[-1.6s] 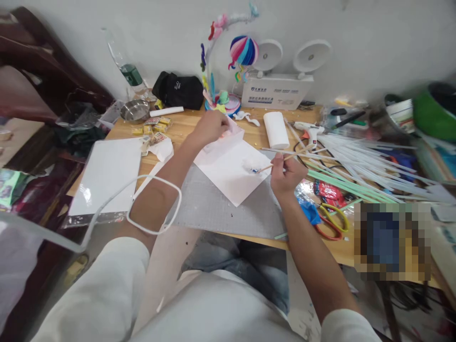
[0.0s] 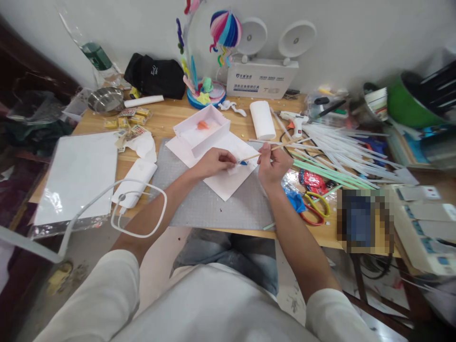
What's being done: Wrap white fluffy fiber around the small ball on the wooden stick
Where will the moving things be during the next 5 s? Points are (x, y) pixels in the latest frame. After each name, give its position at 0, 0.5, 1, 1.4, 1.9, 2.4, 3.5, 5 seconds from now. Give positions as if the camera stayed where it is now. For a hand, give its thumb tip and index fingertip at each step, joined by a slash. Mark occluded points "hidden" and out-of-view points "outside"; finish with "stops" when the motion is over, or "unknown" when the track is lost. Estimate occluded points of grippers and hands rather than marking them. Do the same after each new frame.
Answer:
left hand: (235, 167)/(235, 163) (234, 169)/(240, 161) (240, 164)/(241, 161) (243, 161)/(242, 154) (242, 159)/(243, 155) (237, 154)/(241, 151) (189, 132)/(197, 131) (197, 128)/(200, 124)
right hand: (266, 143)/(258, 154) (261, 145)/(254, 157) (266, 142)/(257, 152) (268, 146)/(259, 157) (257, 150)/(253, 161) (246, 151)/(246, 161) (260, 147)/(259, 164) (259, 146)/(257, 162)

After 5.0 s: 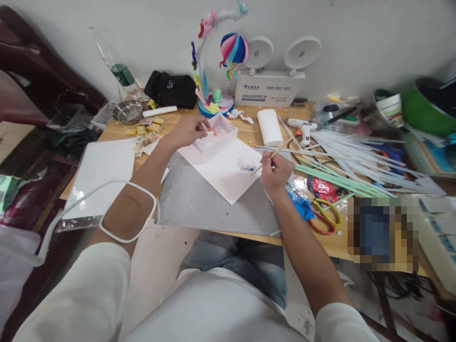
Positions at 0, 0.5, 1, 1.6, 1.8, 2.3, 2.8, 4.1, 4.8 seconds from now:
thin wooden stick with small ball tip: (271, 157) (274, 158) (274, 157) (277, 158) (277, 159) (272, 159) (266, 153) (284, 159) (281, 159)
white fluffy fiber: (207, 134) (234, 148) (248, 170) (251, 166) (251, 165) (249, 164) (248, 162) (206, 140) (222, 148)
left hand: (207, 135)/(209, 131) (230, 150)/(231, 149) (245, 175)/(249, 176) (249, 166)/(250, 167) (248, 165)/(250, 166) (249, 164)/(249, 165) (245, 163)/(249, 163) (197, 140)/(202, 138) (213, 132)/(212, 133)
right hand: (266, 152)/(264, 167) (272, 149)/(265, 163) (273, 148)/(265, 159) (278, 151)/(268, 162) (274, 153)/(267, 165) (267, 154)/(263, 164) (261, 149)/(263, 163) (288, 150)/(275, 163) (282, 150)/(273, 165)

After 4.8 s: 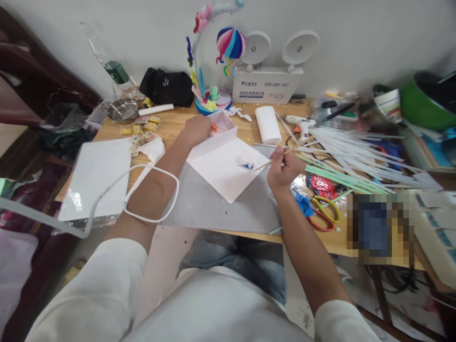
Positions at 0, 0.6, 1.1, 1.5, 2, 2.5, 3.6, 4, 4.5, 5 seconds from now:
thin wooden stick with small ball tip: (279, 157) (271, 157) (273, 155) (269, 157) (265, 158) (265, 159) (261, 159) (254, 156) (279, 156) (287, 156)
white fluffy fiber: (219, 146) (235, 155) (247, 163) (246, 163) (245, 162) (244, 163) (241, 161) (240, 160) hidden hidden
left hand: (210, 130)/(210, 131) (230, 156)/(228, 161) (243, 165)/(243, 169) (245, 164)/(243, 166) (244, 163)/(244, 164) (242, 164)/(244, 165) (239, 158)/(241, 162) (240, 162)/(239, 166) (227, 142)/(229, 143) (207, 137)/(210, 134)
right hand: (280, 148)/(272, 162) (269, 149)/(262, 161) (271, 148)/(264, 159) (266, 152)/(261, 163) (258, 155)/(256, 164) (258, 155)/(256, 165) (254, 156)/(254, 164) (246, 157)/(249, 167) (284, 145)/(272, 158) (295, 144)/(278, 157)

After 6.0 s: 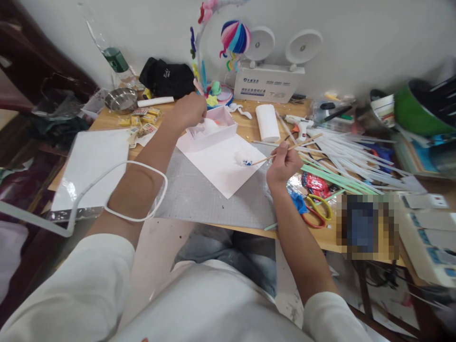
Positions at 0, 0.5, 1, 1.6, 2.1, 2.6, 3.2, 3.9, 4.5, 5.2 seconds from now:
thin wooden stick with small ball tip: (281, 153) (279, 153) (280, 154) (277, 154) (272, 152) (277, 155) (279, 155) (269, 153) stops
white fluffy fiber: (202, 124) (197, 123) (202, 121) (234, 145) (245, 164) (248, 161) (245, 166) (244, 162) stops
left hand: (201, 123)/(203, 120) (190, 111)/(193, 110) (201, 121)/(202, 116) (226, 146)/(225, 146) (246, 170)/(247, 169) (246, 162)/(246, 162) (243, 171)/(242, 174) (244, 170)/(245, 171) (244, 167)/(243, 169) (241, 170)/(243, 170)
right hand: (286, 142)/(271, 156) (284, 142)/(270, 156) (284, 142)/(270, 156) (280, 142)/(268, 156) (270, 144)/(262, 156) (275, 149)/(266, 160) (278, 148)/(268, 160) (266, 147)/(259, 158) stops

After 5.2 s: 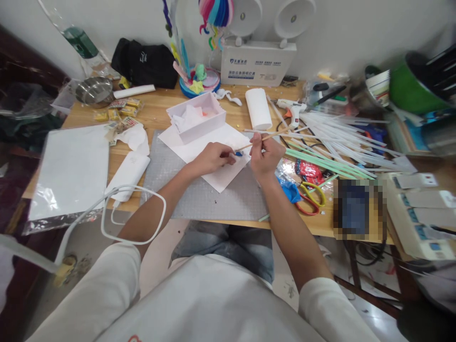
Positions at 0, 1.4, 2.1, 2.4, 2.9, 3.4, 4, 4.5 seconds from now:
thin wooden stick with small ball tip: (261, 141) (257, 144) (254, 144) (263, 144) (274, 141) (281, 140) (278, 141) (262, 143)
white fluffy fiber: (234, 152) (234, 152) (233, 152) (235, 151) (176, 121) (183, 118) (191, 114) (186, 106)
left hand: (232, 162)/(234, 162) (233, 153)/(233, 155) (237, 156)/(233, 154) (235, 151)/(233, 154) (209, 130)/(211, 121) (195, 123)/(200, 120) (189, 116)/(190, 116) (186, 103)/(189, 103)
right hand: (257, 133)/(250, 146) (251, 138)/(250, 151) (247, 139)/(248, 152) (260, 135)/(255, 150) (276, 131)/(265, 148) (288, 130)/(269, 144) (283, 130)/(266, 144) (261, 134)/(252, 147)

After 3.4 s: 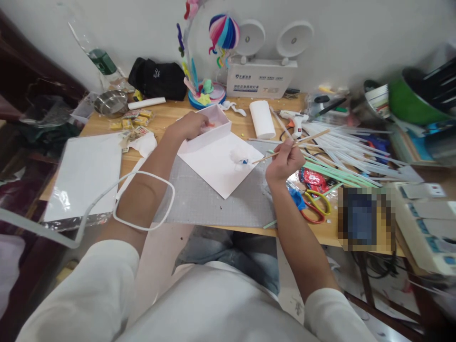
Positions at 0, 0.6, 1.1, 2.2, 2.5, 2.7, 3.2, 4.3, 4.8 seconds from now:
thin wooden stick with small ball tip: (285, 149) (283, 150) (267, 151) (270, 151) stops
white fluffy fiber: (192, 127) (199, 124) (195, 117) (242, 160) (240, 159) (240, 159) (242, 160) (243, 160) (246, 158)
left hand: (202, 132)/(207, 129) (197, 125)/(198, 126) (195, 114)/(198, 114) (240, 165)/(244, 165) (238, 162)/(241, 161) (238, 162)/(241, 161) (240, 167)/(244, 164) (243, 168)/(245, 166) (246, 159)/(246, 160)
right hand: (292, 140)/(273, 152) (287, 140)/(271, 153) (266, 143)/(257, 155) (269, 143)/(260, 155) (267, 143)/(262, 157) (267, 144)/(262, 158) (265, 144)/(259, 156) (267, 142)/(260, 155) (270, 142)/(263, 154)

